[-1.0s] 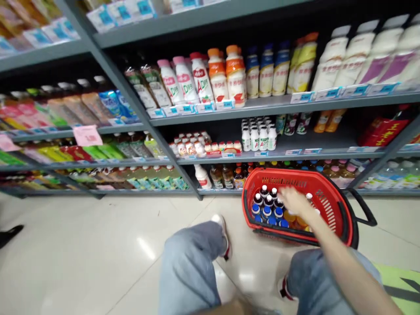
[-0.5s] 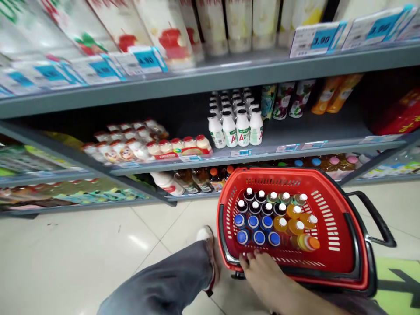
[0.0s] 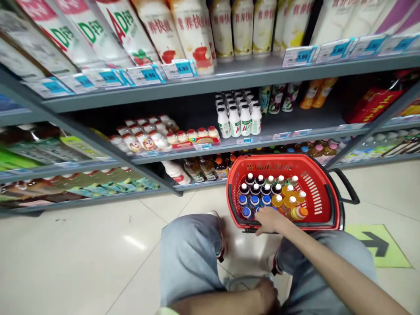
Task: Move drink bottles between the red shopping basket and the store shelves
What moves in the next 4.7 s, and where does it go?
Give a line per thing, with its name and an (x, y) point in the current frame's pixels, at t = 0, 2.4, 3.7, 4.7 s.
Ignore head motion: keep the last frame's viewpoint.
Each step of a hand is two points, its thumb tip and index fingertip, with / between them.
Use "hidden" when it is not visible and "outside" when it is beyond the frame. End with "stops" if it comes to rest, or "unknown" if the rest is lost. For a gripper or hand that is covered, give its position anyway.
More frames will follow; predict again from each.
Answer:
green-label tea bottle with white cap: (291, 183) (294, 185) (266, 187) (277, 188)
left hand: (278, 313)/(278, 312) (262, 209)/(262, 205) (268, 207)/(267, 203) (275, 220)/(273, 196)
right hand: (257, 237)/(258, 222) (298, 177)/(299, 175) (278, 160)/(269, 163) (294, 158)/(281, 158)

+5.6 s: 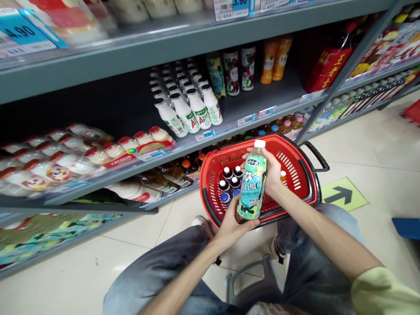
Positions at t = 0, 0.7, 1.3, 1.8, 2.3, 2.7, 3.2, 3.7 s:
green-label tea bottle with white cap: (253, 183) (248, 183) (250, 183) (247, 190) (246, 176) (249, 161) (253, 140) (237, 99)
left hand: (259, 221)/(248, 194) (229, 200)/(250, 213) (234, 202)/(248, 204) (251, 216)/(239, 194) (260, 219)/(252, 220) (263, 220)/(252, 218) (267, 221)/(263, 216) (269, 219)/(266, 218)
right hand: (262, 148)/(250, 151) (260, 148)/(253, 151) (257, 149)/(251, 151) (243, 166)/(256, 171) (244, 165)/(254, 166) (256, 151)/(263, 150) (266, 128)/(279, 125) (240, 78)/(254, 74)

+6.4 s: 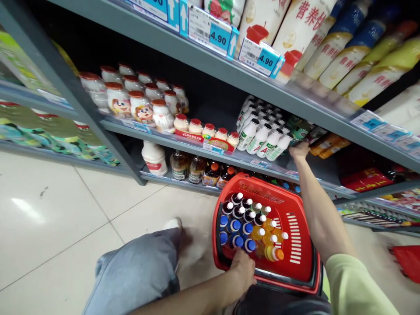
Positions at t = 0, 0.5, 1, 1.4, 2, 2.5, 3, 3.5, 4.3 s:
green-label tea bottle with white cap: (264, 214) (264, 214) (264, 214) (264, 214) (264, 214) (268, 215) (272, 216) (272, 221) (267, 211)
left hand: (255, 283)/(248, 266) (252, 286)/(251, 280) (252, 288)/(251, 281) (255, 284)/(252, 274) unknown

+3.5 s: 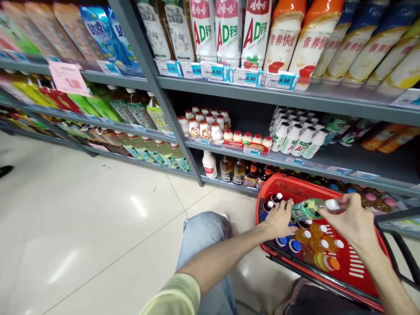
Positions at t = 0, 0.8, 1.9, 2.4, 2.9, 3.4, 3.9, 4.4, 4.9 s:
green-label tea bottle with white cap: (311, 209) (322, 200) (333, 204) (345, 213) (343, 222) (346, 217) (339, 216) (355, 212) (345, 206)
left hand: (298, 231)/(292, 200) (309, 228)/(299, 210) (291, 203)/(309, 227) (301, 223)/(296, 210) (307, 244)/(315, 252) (315, 247)/(303, 221) (305, 252)/(294, 235) (298, 275)/(295, 252) (295, 276)/(296, 253)
right hand: (321, 207)/(343, 203) (297, 205)/(298, 200) (322, 204)/(321, 200) (330, 203)/(320, 198) (329, 202)/(321, 205) (328, 203)/(327, 199) (310, 217)/(327, 199) (323, 210)/(347, 196) (330, 204)/(360, 194)

